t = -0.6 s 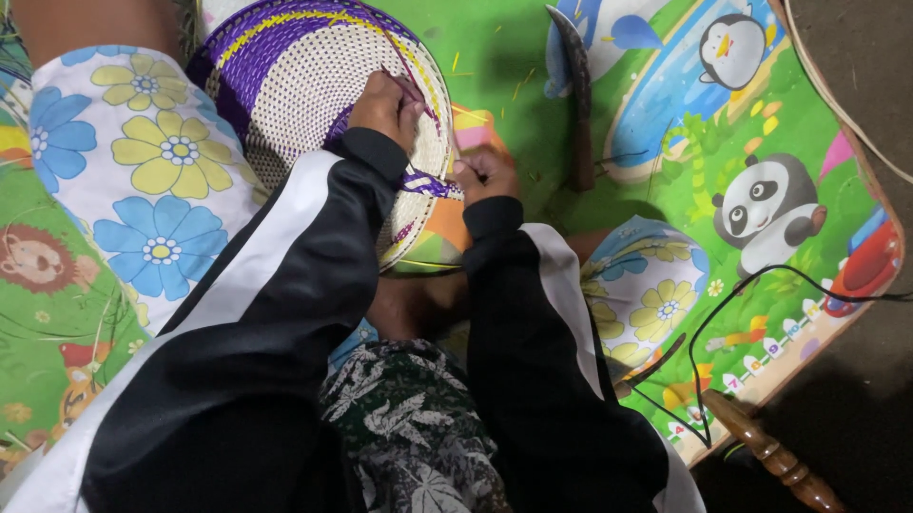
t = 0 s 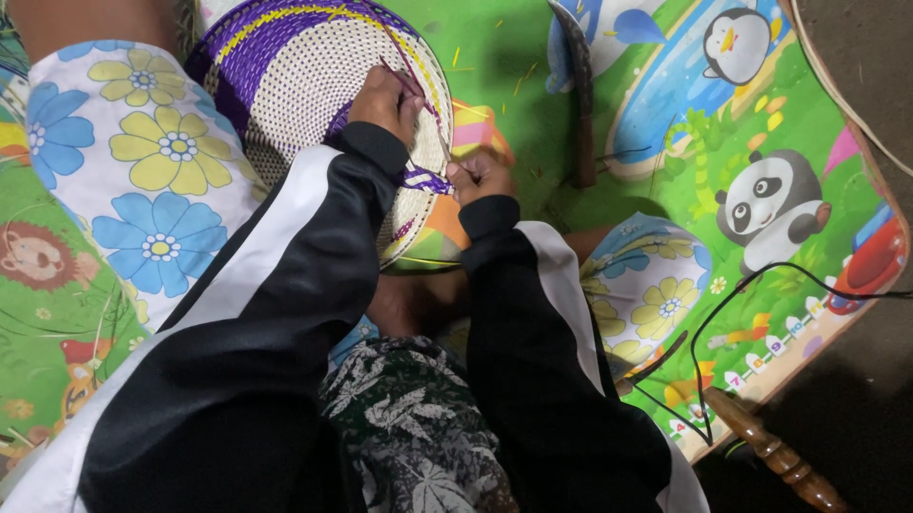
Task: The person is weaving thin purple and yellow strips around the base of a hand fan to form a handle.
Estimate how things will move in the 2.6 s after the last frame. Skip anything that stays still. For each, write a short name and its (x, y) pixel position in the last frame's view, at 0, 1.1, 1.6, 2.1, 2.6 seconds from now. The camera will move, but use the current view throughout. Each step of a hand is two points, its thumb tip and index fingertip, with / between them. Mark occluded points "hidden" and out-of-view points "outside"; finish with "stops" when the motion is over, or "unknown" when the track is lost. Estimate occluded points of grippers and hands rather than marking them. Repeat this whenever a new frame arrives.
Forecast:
thin purple weaving strip: (409, 77) (414, 77) (410, 68) (412, 68) (491, 98)
left hand: (411, 100)/(408, 101) (419, 117)/(415, 102) (413, 111)/(411, 101) (418, 102)/(425, 99) (451, 102)/(443, 93)

